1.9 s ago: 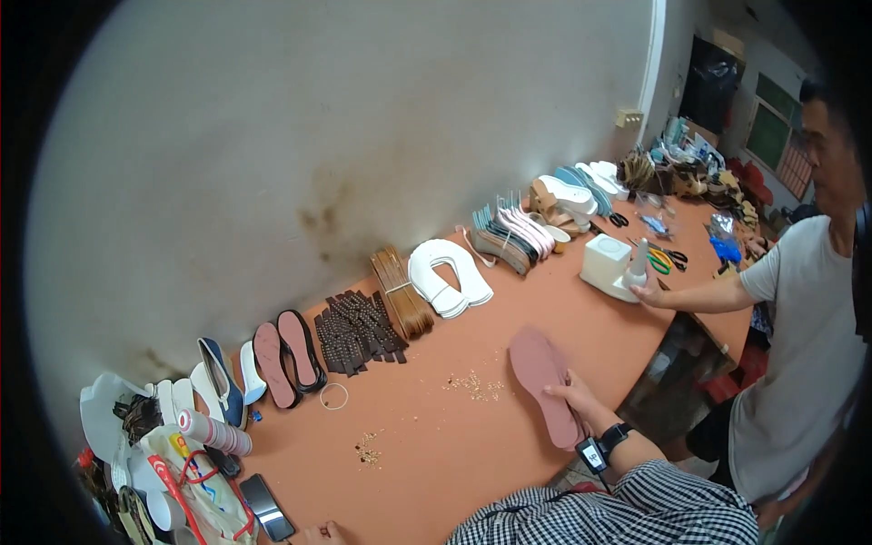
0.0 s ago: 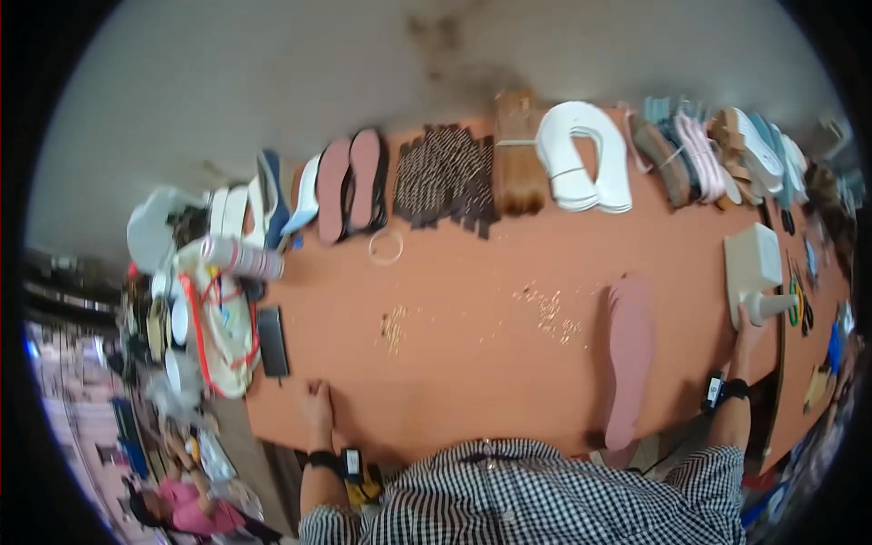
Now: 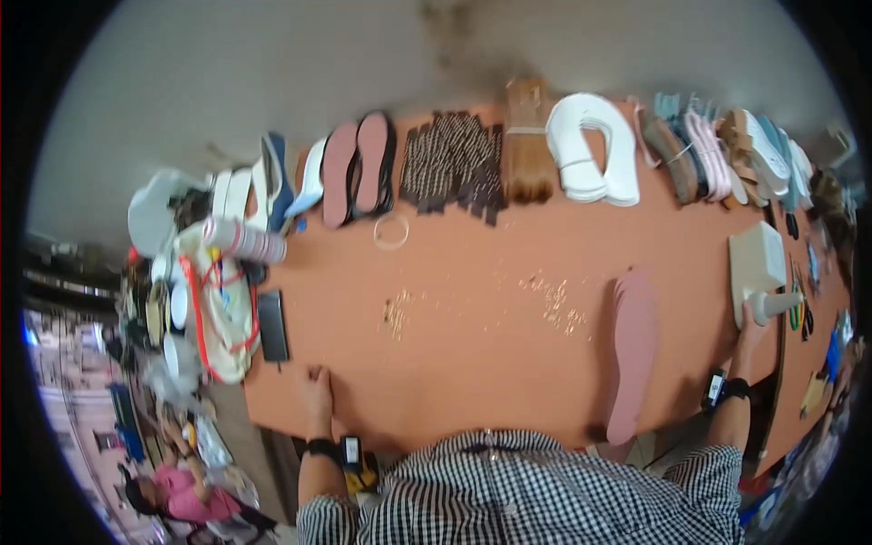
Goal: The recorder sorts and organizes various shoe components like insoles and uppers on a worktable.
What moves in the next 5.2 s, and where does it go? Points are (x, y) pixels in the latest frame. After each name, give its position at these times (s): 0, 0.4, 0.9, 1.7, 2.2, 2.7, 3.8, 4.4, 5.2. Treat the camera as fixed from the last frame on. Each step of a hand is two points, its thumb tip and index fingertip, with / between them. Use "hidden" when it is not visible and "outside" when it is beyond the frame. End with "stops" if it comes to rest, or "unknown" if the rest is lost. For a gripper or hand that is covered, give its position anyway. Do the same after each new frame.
white glue dispenser pot: (756, 272) (749, 268) (622, 363) (449, 362) (439, 343) (439, 343) (438, 330) (440, 334) (438, 345)
grey-white conical lid: (771, 305) (771, 301) (683, 401) (503, 388) (491, 361) (472, 361) (482, 352) (486, 355) (491, 346)
left hand: (324, 371)/(320, 378) (329, 373)/(324, 371) (416, 354)/(420, 347) (370, 337)/(374, 330) (407, 380)/(410, 370) (453, 404)/(444, 376) (472, 390)/(467, 363) (476, 397)/(480, 367) (476, 387)/(473, 367)
right hand: (745, 306)/(758, 298) (749, 300)/(758, 291) (646, 409)/(673, 369) (476, 404)/(515, 381) (496, 401)/(532, 373) (542, 391)/(546, 392) (476, 390)/(477, 345) (477, 394)/(481, 346) (515, 331)/(523, 312)

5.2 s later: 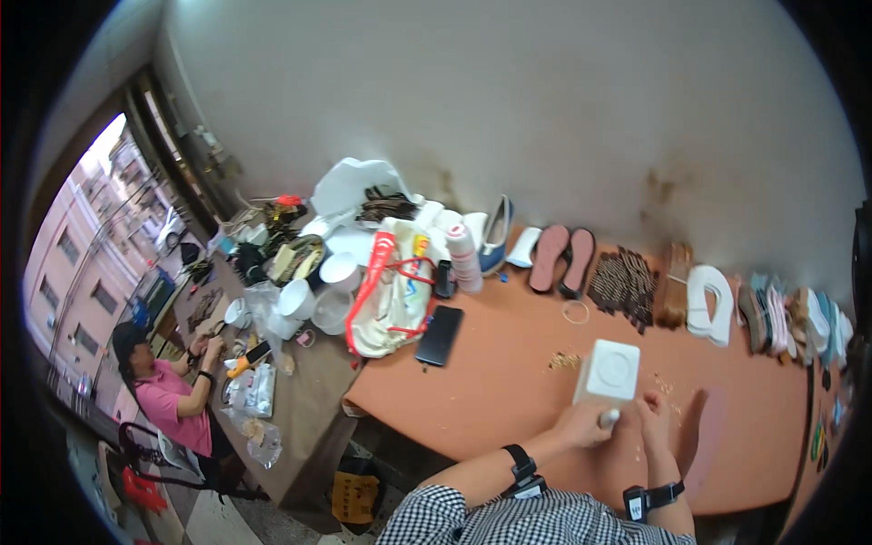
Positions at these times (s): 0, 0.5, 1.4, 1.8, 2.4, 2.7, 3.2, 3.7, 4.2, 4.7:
grey-white conical lid: (609, 417) (603, 423) (567, 413) (565, 412) (577, 426) (578, 426) (572, 423) (581, 429) (583, 432) (568, 421)
left hand: (607, 429)/(607, 414) (599, 439)/(608, 414) (587, 437)/(590, 426) (592, 433)/(591, 424) (602, 437)/(599, 431) (609, 430)/(602, 428) (605, 429)/(599, 426) (600, 446)/(595, 435) (610, 435)/(602, 434) (595, 414)/(587, 415)
right hand: (638, 402)/(645, 392) (612, 410)/(643, 371) (598, 395)/(629, 368) (592, 392)/(618, 368) (601, 402)/(633, 374) (604, 402)/(635, 373) (601, 405)/(631, 360) stops

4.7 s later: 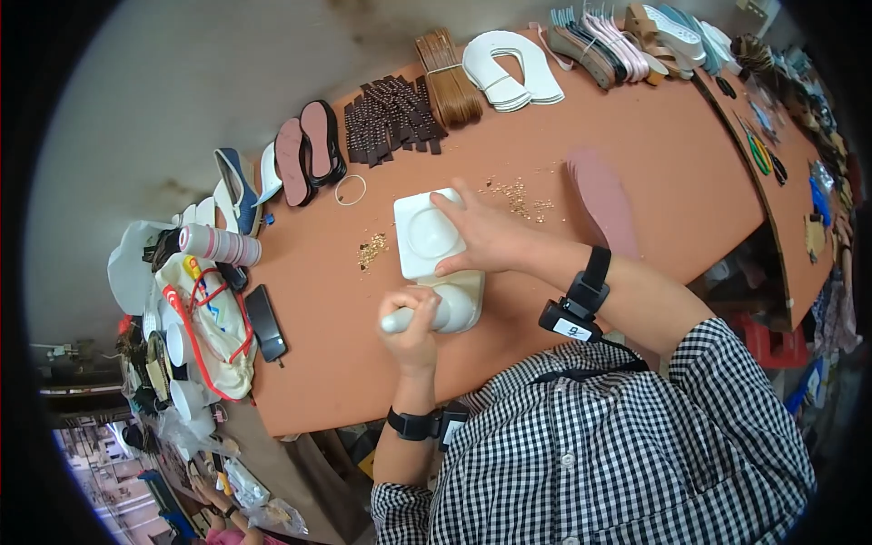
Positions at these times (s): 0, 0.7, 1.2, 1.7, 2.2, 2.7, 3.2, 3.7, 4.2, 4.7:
grey-white conical lid: (426, 313) (369, 315) (352, 319) (339, 315) (338, 323) (343, 319) (331, 332) (355, 327) (349, 327) (343, 336)
left hand: (435, 299)/(425, 307) (326, 324)/(346, 311) (319, 318)/(332, 301) (306, 313)/(319, 298) (326, 320)/(326, 305) (337, 325)/(325, 310) (339, 323)/(335, 316) (326, 332)/(334, 317) (326, 334)/(334, 322) (318, 333)/(325, 325)
right hand: (442, 274)/(438, 198) (450, 271)/(449, 195) (496, 249)/(509, 198) (604, 273)/(637, 250) (600, 282)/(635, 238) (604, 279)/(630, 237) (588, 274)/(626, 233) (615, 271)/(646, 230) (614, 266)/(651, 237) (605, 268)/(640, 231)

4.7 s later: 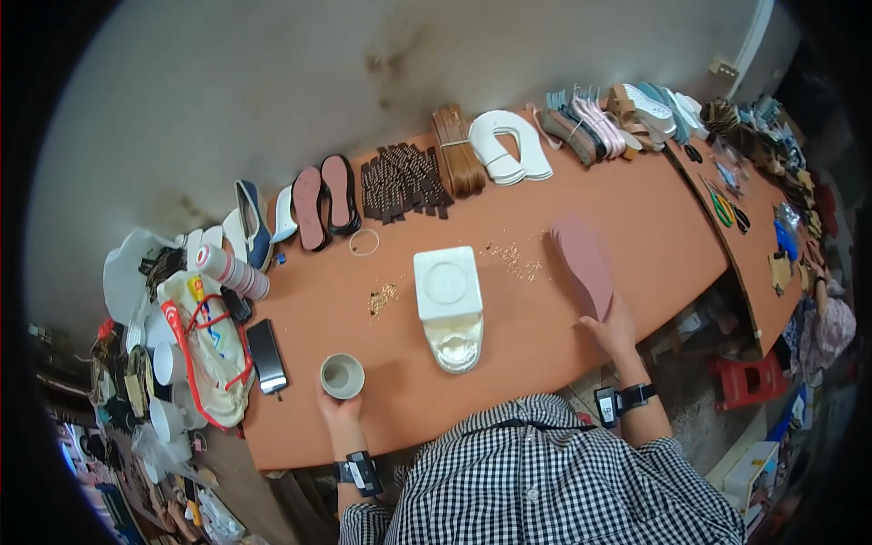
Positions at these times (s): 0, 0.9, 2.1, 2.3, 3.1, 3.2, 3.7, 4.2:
grey-white conical lid: (342, 376) (329, 362) (334, 294) (374, 267) (450, 259) (450, 261) stops
left hand: (318, 371)/(325, 363) (312, 355)/(319, 351) (324, 289)/(329, 280) (385, 276)/(364, 251) (461, 287)/(446, 256) (462, 288)/(445, 258) (456, 286)/(438, 258) (403, 355)/(392, 341)
right hand: (586, 319)/(616, 286) (582, 322)/(614, 293) (592, 320)/(621, 289) (593, 319)/(620, 288) (588, 321)/(619, 290) (589, 321)/(619, 291) (587, 320)/(620, 287) (589, 302)/(596, 287)

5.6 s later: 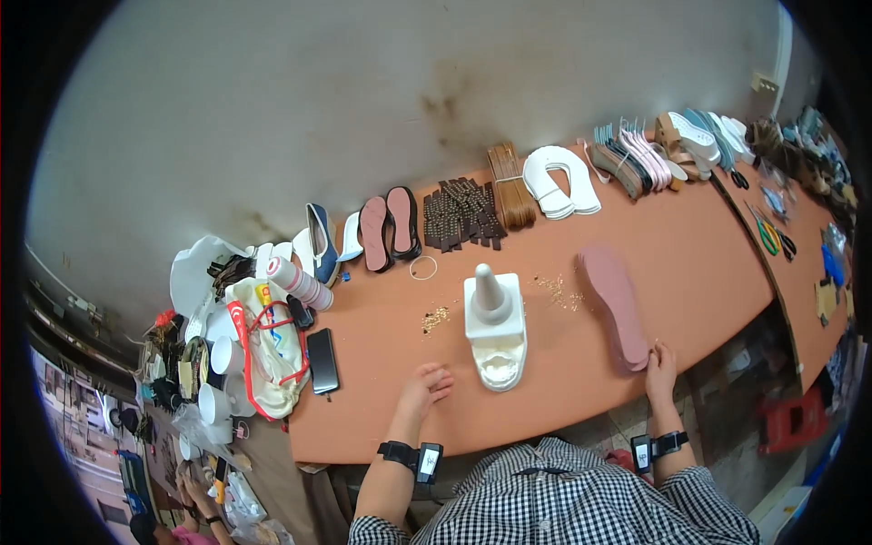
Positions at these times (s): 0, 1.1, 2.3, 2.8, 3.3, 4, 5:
left hand: (441, 371)/(441, 366) (404, 368)/(406, 367) (413, 372)/(414, 370) (420, 377)/(420, 374) (423, 380)/(422, 376) (422, 379)/(422, 375) (406, 379)/(407, 380)
right hand: (654, 351)/(657, 344) (626, 385)/(642, 341) (630, 386)/(645, 341) (631, 392)/(647, 342) (630, 392)/(646, 347) (642, 380)/(647, 362) (639, 330)/(640, 312)

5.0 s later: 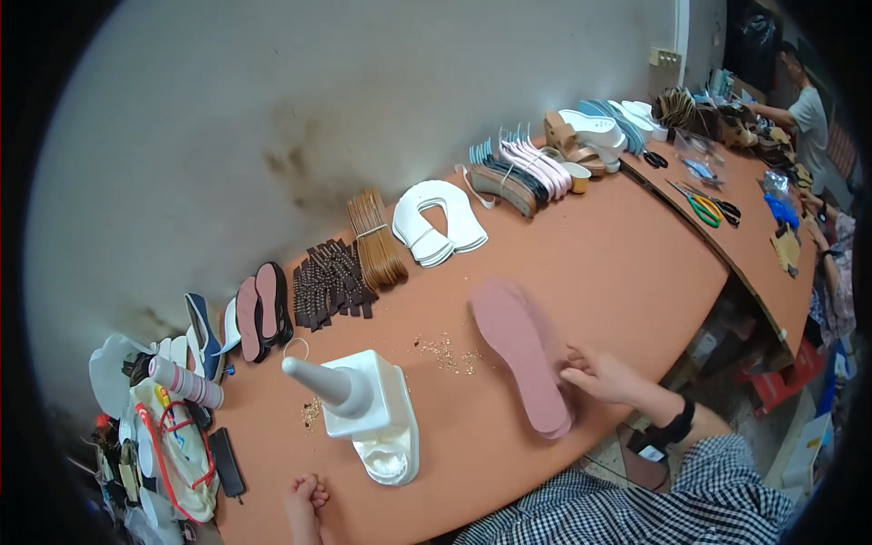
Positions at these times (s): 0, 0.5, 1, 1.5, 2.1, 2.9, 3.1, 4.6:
stack of pink insoles: (520, 357) (521, 353) (518, 348) (507, 351) (548, 319) (550, 324) (558, 316) (582, 310)
left hand: (311, 477)/(313, 479) (313, 467)/(313, 469) (305, 462)/(305, 463) (304, 465)/(304, 465) (309, 472)/(306, 472) (306, 480)/(304, 478) (308, 478)/(304, 476) (534, 368)/(517, 365)
right hand: (571, 381)/(571, 357) (514, 383)/(537, 323) (518, 356)/(544, 311) (499, 369)/(512, 343) (549, 357)/(578, 296) (548, 363)/(561, 290) (561, 344)/(576, 277) (583, 323)/(577, 286)

